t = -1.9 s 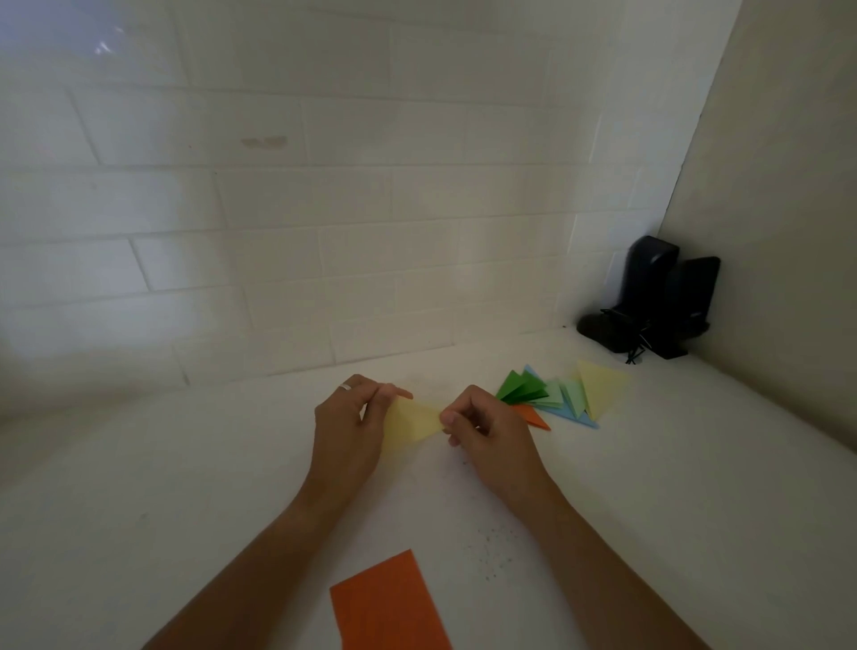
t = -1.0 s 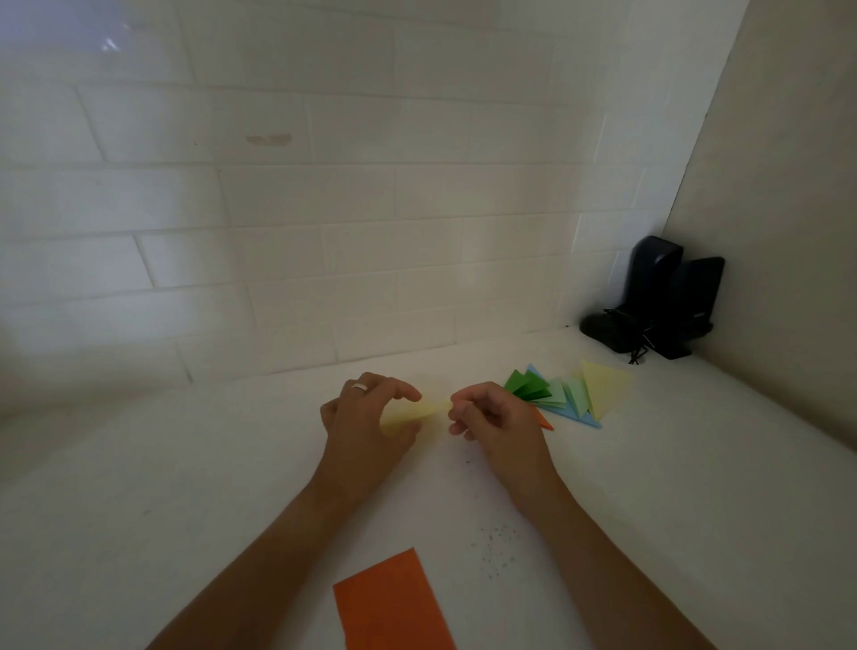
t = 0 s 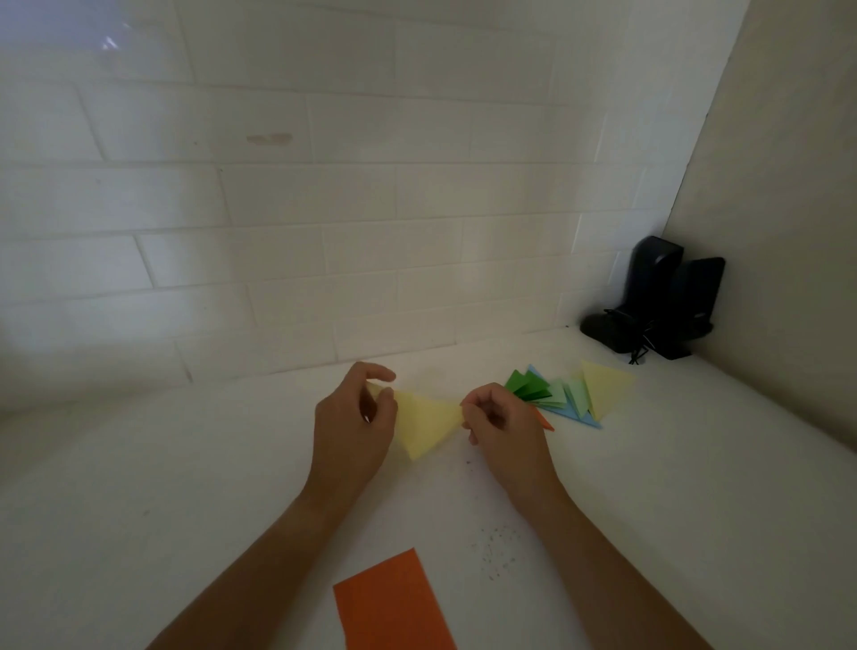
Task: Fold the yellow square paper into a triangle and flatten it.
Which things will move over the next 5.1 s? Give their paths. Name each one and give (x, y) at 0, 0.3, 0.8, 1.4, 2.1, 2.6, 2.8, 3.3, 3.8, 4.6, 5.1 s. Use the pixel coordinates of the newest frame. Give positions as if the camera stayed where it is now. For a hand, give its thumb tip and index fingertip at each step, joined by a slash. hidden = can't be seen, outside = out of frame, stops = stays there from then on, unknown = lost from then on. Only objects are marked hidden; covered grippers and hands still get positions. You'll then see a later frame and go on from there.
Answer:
yellow paper: (420, 421) (416, 453) (413, 462) (418, 453) (422, 435) (422, 429) (421, 427) (423, 421) (417, 423) (423, 409) (414, 420)
left hand: (383, 396)/(393, 384) (427, 417)/(422, 414) (434, 425)/(433, 424) (429, 417)/(430, 420) (417, 407)/(421, 411) (404, 401)/(410, 405) (395, 401)/(400, 403) (398, 400)/(395, 403) (363, 393)/(384, 392) (413, 393)/(409, 383) (396, 391)/(398, 405)
right hand: (472, 409)/(466, 414) (452, 419)/(448, 424) (445, 424)/(440, 430) (449, 419)/(446, 425) (454, 414)/(452, 420) (457, 412)/(455, 418) (459, 411)/(455, 416) (464, 409)/(461, 414) (479, 413)/(452, 412) (463, 401)/(458, 427) (462, 400)/(464, 428)

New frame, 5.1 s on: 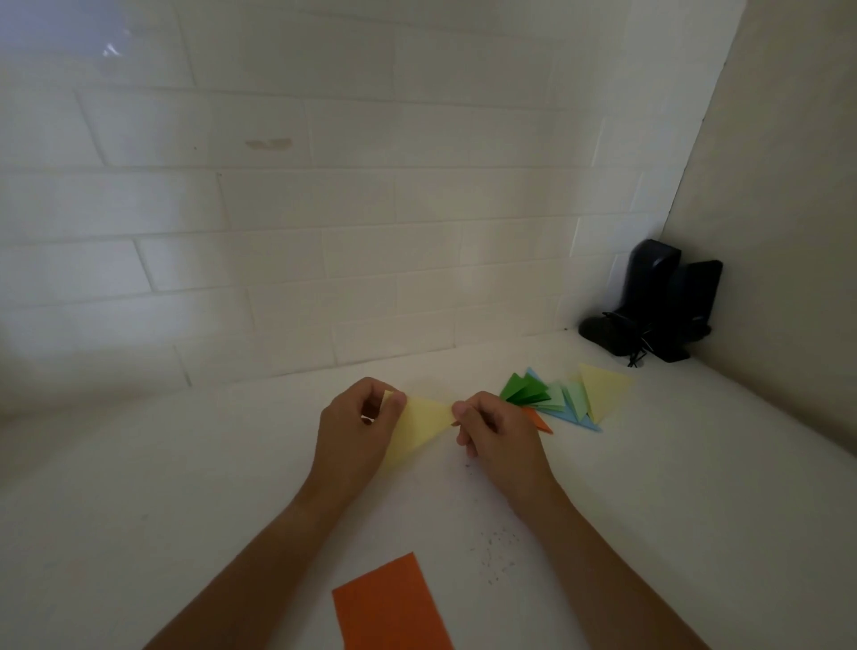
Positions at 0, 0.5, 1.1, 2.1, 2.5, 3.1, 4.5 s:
yellow paper: (412, 423) (432, 450) (436, 445) (426, 496) (428, 489) (427, 480) (409, 439)
left hand: (395, 395)/(397, 409) (422, 427)/(423, 438) (423, 422)/(424, 435) (430, 418)/(429, 428) (420, 416)/(428, 425) (423, 415)/(428, 428) (407, 403)/(412, 403)
right hand: (461, 404)/(463, 431) (469, 395)/(476, 426) (457, 400)/(467, 427) (424, 434)/(446, 458) (428, 431)/(429, 447) (429, 435)/(433, 451) (434, 426)/(438, 440)

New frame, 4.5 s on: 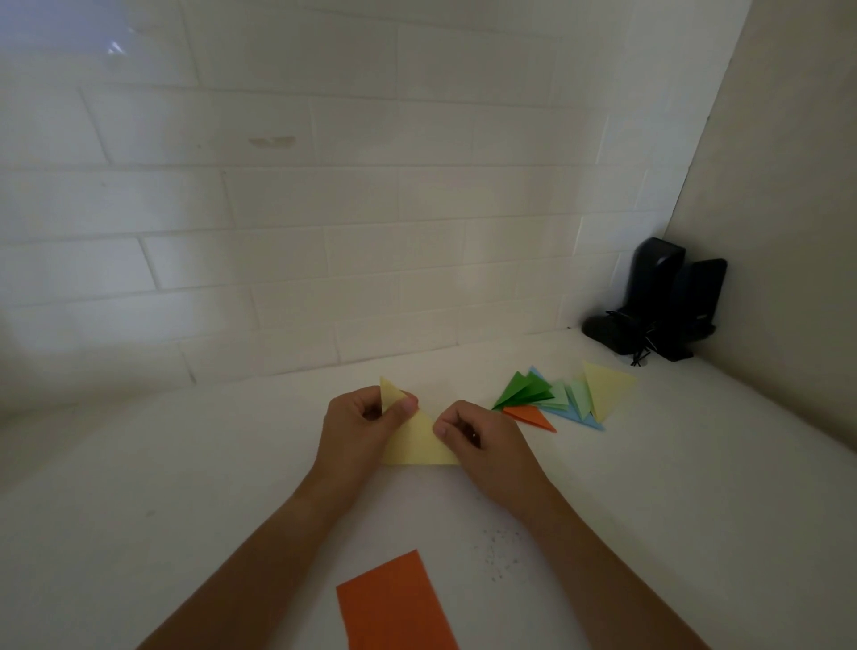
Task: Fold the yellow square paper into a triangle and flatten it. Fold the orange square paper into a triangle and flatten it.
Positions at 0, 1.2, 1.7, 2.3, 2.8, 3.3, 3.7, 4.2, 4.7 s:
yellow paper: (412, 437) (422, 419) (504, 379) (496, 380) stops
orange paper: (395, 610) (395, 610) (395, 610) (399, 614) (381, 482) (416, 454) (438, 435) (450, 456) (421, 448)
left hand: (410, 400)/(415, 401) (373, 393)/(389, 384) (380, 404)/(399, 394) (363, 402)/(388, 395) (365, 401)/(390, 398) (419, 447)/(411, 395) (413, 423)/(407, 399) (418, 416)/(427, 434) (424, 409)/(418, 407)
right hand: (438, 424)/(442, 438) (470, 412)/(462, 413) (510, 407)/(505, 387) (393, 568)/(370, 477) (390, 490)/(406, 434) (430, 454)/(435, 414) (452, 425)/(460, 409) (458, 430)/(455, 415) (446, 445)/(423, 426)

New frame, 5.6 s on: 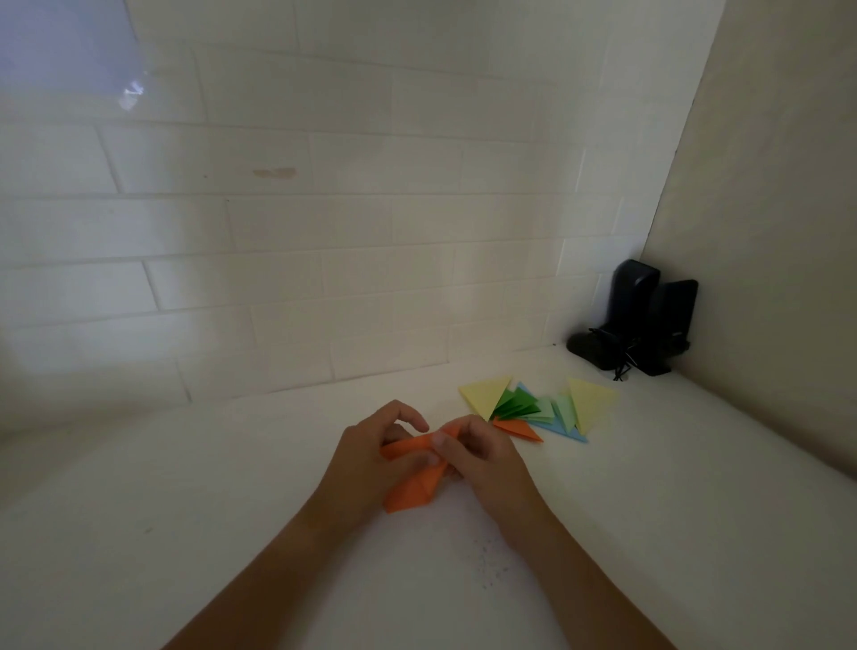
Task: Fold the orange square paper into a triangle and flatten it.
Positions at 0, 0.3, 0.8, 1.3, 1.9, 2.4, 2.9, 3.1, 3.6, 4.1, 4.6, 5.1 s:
orange paper: (416, 473) (413, 474) (418, 474) (421, 467) (425, 470) (422, 468) (422, 468) (424, 469) (435, 474) (448, 493) (446, 476) (432, 462)
left hand: (434, 455)/(424, 429) (430, 444)/(423, 443) (428, 444)/(443, 424) (432, 441)/(439, 419) (430, 443)/(443, 424) (433, 446)/(439, 427) (430, 446)/(439, 424) (433, 446)/(438, 424) (432, 452)/(433, 456) (442, 476)/(439, 476) (436, 462)/(438, 459) (421, 439)/(425, 441)
right hand: (437, 435)/(436, 436) (441, 433)/(436, 439) (444, 425)/(449, 451) (461, 416)/(457, 445) (463, 414)/(462, 447) (452, 423)/(456, 449) (457, 417)/(459, 448) (465, 412)/(461, 449) (452, 425)/(451, 442) (450, 431)/(449, 438) (440, 427)/(441, 443) (433, 435)/(430, 452)

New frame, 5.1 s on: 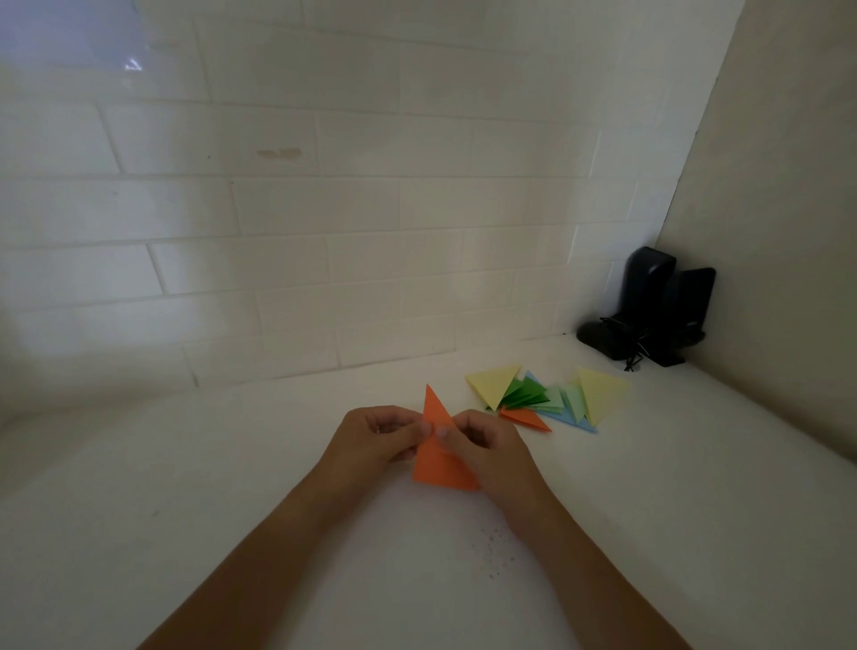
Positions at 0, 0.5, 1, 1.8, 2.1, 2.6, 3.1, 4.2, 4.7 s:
orange paper: (439, 450) (434, 459) (430, 468) (445, 444) (453, 461) (444, 453) (439, 445) (430, 429) (413, 431)
left hand: (428, 427)/(432, 429) (419, 409)/(427, 417) (411, 407)/(413, 426) (433, 434)/(435, 437) (439, 447)/(438, 446) (427, 440)/(428, 441) (425, 432)/(426, 432) (413, 419)/(418, 423) (417, 420)/(424, 418)
right hand: (440, 423)/(436, 440) (432, 435)/(435, 453) (423, 447)/(427, 458) (444, 421)/(446, 437) (455, 412)/(455, 432) (452, 415)/(454, 439) (452, 416)/(454, 439) (454, 420)/(451, 437) (452, 440)/(432, 426)

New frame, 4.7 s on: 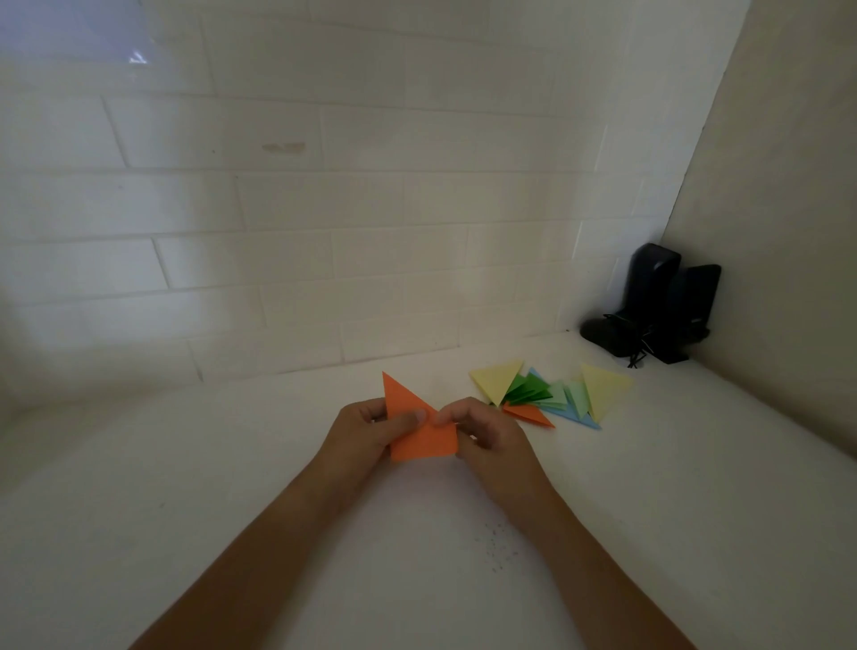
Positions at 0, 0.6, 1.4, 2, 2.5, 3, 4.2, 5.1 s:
orange paper: (416, 426) (431, 407) (433, 412) (429, 412) (426, 411) (418, 409) (410, 412) (398, 408)
left hand: (421, 415)/(427, 413) (421, 418)/(444, 410) (432, 434)/(432, 430) (434, 432)/(443, 421) (425, 428)/(433, 420) (422, 426)/(431, 425) (428, 415)/(431, 428) (415, 402)/(417, 422)
right hand: (455, 435)/(436, 421) (458, 413)/(454, 417) (459, 415)/(469, 406) (445, 428)/(456, 398) (464, 416)/(462, 394) (456, 422)/(448, 409) (446, 429)/(436, 441) (450, 418)/(448, 435)

